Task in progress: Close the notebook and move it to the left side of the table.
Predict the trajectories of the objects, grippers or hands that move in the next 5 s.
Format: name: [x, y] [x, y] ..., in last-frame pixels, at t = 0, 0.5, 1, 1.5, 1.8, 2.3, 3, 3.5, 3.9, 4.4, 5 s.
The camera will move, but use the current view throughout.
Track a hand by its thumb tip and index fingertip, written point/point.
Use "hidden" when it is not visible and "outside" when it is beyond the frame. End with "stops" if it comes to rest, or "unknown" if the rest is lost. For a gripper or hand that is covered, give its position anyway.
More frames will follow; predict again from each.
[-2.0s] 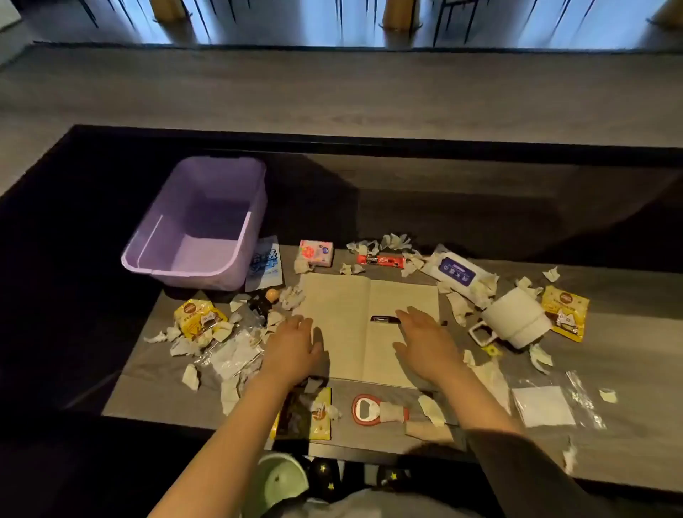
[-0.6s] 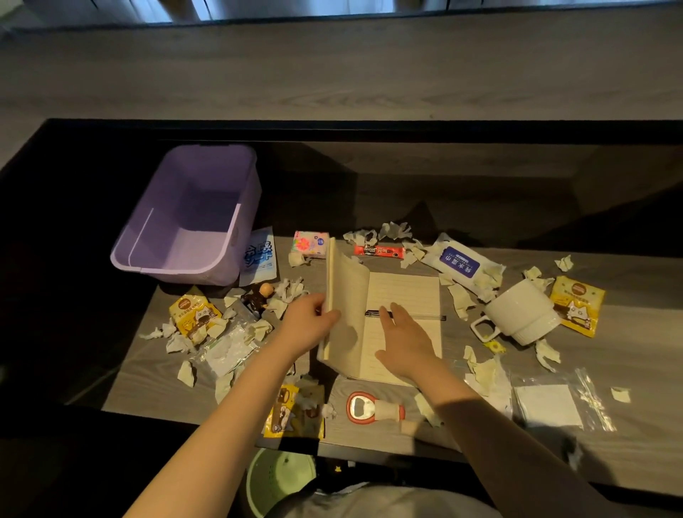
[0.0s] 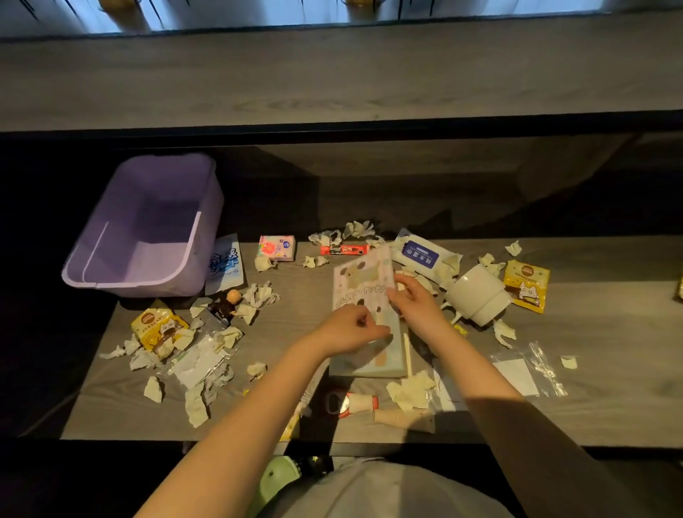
puppy-cover notebook: [368, 308] [373, 319] [374, 320] [374, 304] [333, 304] [239, 343] [251, 332] [283, 328] [237, 343] [150, 380] [145, 359]
yellow snack packet: [157, 327] [157, 327] [157, 327] [157, 327] [157, 327] [157, 327] [167, 325] [233, 309] [236, 309] stops
small dark figurine with round head: [226, 304] [226, 304] [226, 304] [226, 304] [226, 304] [226, 304] [226, 304] [263, 286] stops
clear plastic wrapper with paper scraps: [198, 361] [198, 361] [198, 361] [198, 361] [198, 361] [198, 361] [197, 361] [244, 359] [247, 356] stops
left hand: [390, 330]/[375, 331] [343, 331]/[333, 315] [352, 315]/[340, 318] [356, 300]/[338, 299] [309, 303]/[293, 301] [203, 352]/[190, 344] [176, 355]/[154, 334] [241, 346]/[226, 321] [187, 344]/[181, 325] [128, 365]/[114, 356] [128, 355]/[99, 336]
right hand: [384, 287]/[384, 278] [400, 329]/[407, 301] [396, 337]/[399, 302] [397, 319]/[405, 285] [368, 299]/[384, 273] [259, 326]/[264, 313] [268, 316]/[272, 312] [304, 313]/[308, 310] [258, 324]/[259, 323] [162, 374]/[166, 357] [143, 375]/[141, 357]

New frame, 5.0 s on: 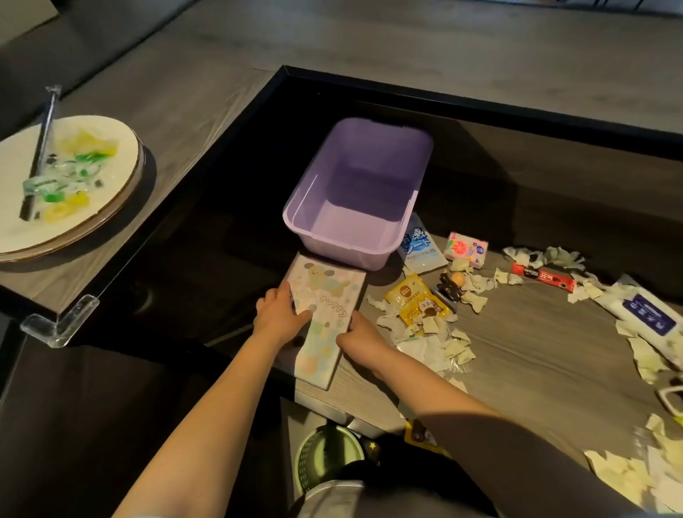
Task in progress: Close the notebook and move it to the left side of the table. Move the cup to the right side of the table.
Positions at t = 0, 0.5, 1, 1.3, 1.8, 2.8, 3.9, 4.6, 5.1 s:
puppy-cover notebook: [318, 317] [321, 321] [302, 318] stops
white cup with handle: [673, 401] [673, 401] [673, 401] [673, 401] [676, 371] [619, 337] [621, 317] outside outside
white wet wipes pack with blue label: [648, 316] [648, 316] [648, 316] [648, 316] [648, 316] [648, 316] [639, 280] [627, 311] [627, 311]
left hand: [312, 309]/[287, 281] [322, 311]/[305, 284] [439, 320]/[427, 290] [560, 354]/[539, 320] [678, 413]/[642, 382] outside outside outside outside
right hand: [335, 337]/[328, 317] [361, 329]/[359, 309] [491, 333]/[486, 297] [638, 370]/[631, 336] outside outside outside outside outside

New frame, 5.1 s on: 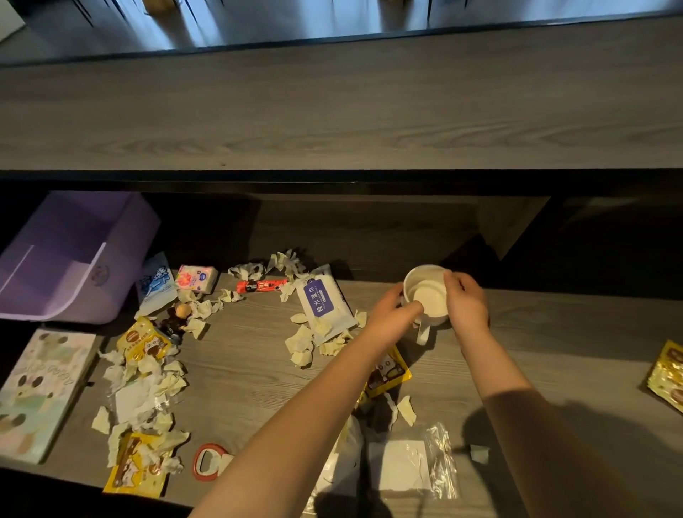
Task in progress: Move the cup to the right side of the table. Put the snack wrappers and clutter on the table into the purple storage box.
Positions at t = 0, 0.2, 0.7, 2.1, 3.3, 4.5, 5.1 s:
yellow snack packet: [388, 371] [388, 371] [388, 371] [324, 355] [67, 323] [67, 299] [79, 299]
tan stick sachet: hidden hidden hidden [273, 452] outside outside outside
left hand: [424, 308]/[418, 288] [428, 302]/[411, 284] [310, 324]/[301, 295] [265, 462]/[251, 449] [9, 345]/[10, 354] outside outside
right hand: [448, 271]/[446, 275] [441, 277]/[452, 270] [361, 315]/[365, 284] [323, 355]/[331, 350] [79, 314]/[92, 307] [86, 289]/[97, 280] [53, 269]/[57, 256]

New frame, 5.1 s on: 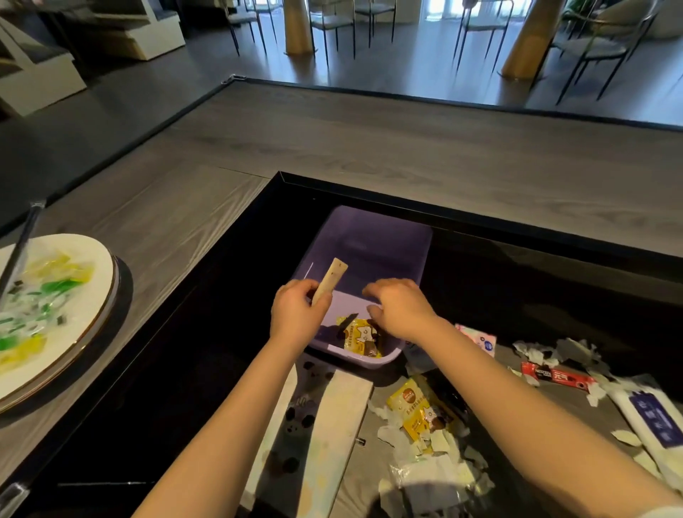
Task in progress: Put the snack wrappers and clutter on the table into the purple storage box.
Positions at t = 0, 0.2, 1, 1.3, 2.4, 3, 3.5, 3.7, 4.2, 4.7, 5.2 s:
yellow snack packet: [416, 409] [416, 409] [416, 409] [416, 409] [435, 414] [422, 413] [428, 366] [380, 307] [354, 316] [370, 331] hidden
tan stick sachet: [330, 280] [339, 279] [333, 307] [331, 309] [323, 314] stops
small dark figurine with round head: hidden hidden hidden hidden [458, 390] [466, 403] [491, 346] [453, 319] [397, 290] [409, 283] [331, 317]
left hand: [327, 287]/[321, 293] [340, 287]/[332, 298] [334, 309]/[322, 307] [351, 300]/[342, 284] [416, 409]/[404, 387] [412, 398]/[407, 400] [412, 351]/[414, 351] [364, 300]/[363, 298] [357, 300]/[355, 299] [367, 313]/[365, 296] [295, 310]/[293, 279]
right hand: [368, 302]/[361, 285] [400, 305]/[403, 281] [400, 307]/[401, 284] [420, 321]/[423, 292] [451, 412]/[474, 363] [465, 404]/[465, 385] [488, 346]/[493, 323] [450, 318]/[454, 297] [395, 289]/[398, 271] [406, 284]/[409, 264] [328, 313]/[330, 303]

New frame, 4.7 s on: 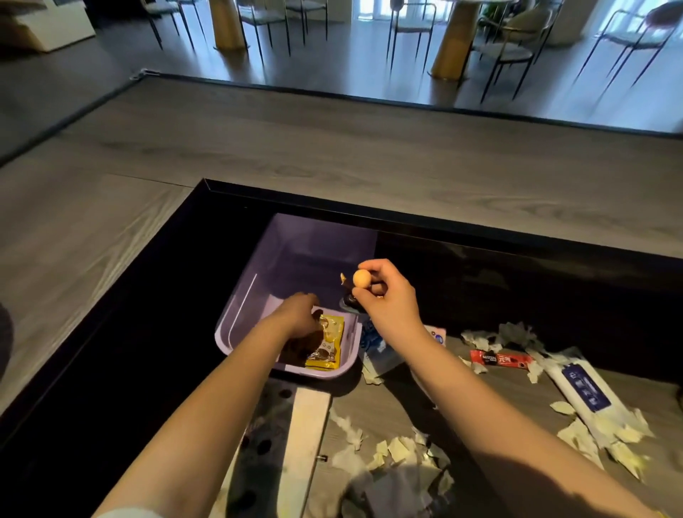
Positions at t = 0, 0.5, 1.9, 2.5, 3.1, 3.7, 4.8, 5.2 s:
small dark figurine with round head: [357, 288] [280, 331] [285, 341] stops
pink tissue pack: [434, 336] [434, 336] [434, 336] [443, 347] [447, 378] [395, 353] [328, 349] [328, 349]
red snack stick packet: [502, 359] [502, 359] [502, 359] [483, 361] [499, 371] [446, 344] [343, 305] [286, 332]
left hand: [319, 322]/[316, 303] [238, 330]/[233, 296] [418, 349]/[414, 319] [433, 347]/[433, 321] [448, 382]/[433, 360] [396, 344]/[385, 330] [300, 312]/[291, 299] [248, 343]/[231, 306]
right hand: [354, 290]/[356, 269] [277, 327]/[278, 316] [475, 367]/[470, 345] [517, 370]/[499, 348] [508, 369]/[501, 364] [455, 350]/[444, 347] [351, 311]/[348, 308] [302, 321]/[302, 326]

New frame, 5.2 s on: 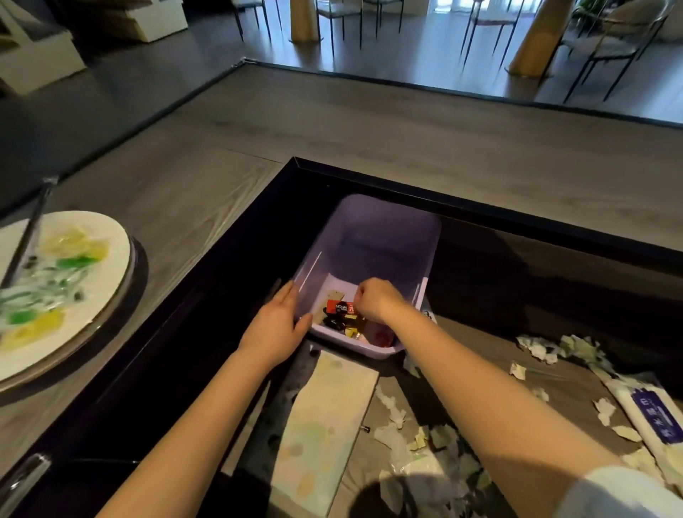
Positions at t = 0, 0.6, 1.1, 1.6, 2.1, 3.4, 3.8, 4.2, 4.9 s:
yellow snack packet: outside outside outside outside outside outside outside outside [422, 513]
red snack stick packet: [344, 308] [333, 322] [333, 322] [333, 322] [333, 322] [333, 322] [333, 322] hidden hidden
white wet wipes pack with blue label: [655, 422] [655, 422] [655, 422] [655, 422] [647, 407] [587, 507] outside outside outside
left hand: [312, 311]/[300, 276] [317, 310]/[306, 285] [428, 342]/[416, 308] [549, 443]/[523, 402] [587, 459]/[554, 415] [614, 497]/[582, 472] [544, 508]/[518, 504] outside outside
right hand: [360, 300]/[358, 305] [349, 305]/[343, 298] [487, 350]/[481, 325] [644, 437]/[639, 403] [640, 434]/[672, 402] [614, 448]/[605, 444] [602, 511]/[583, 496] outside outside/[462, 496]

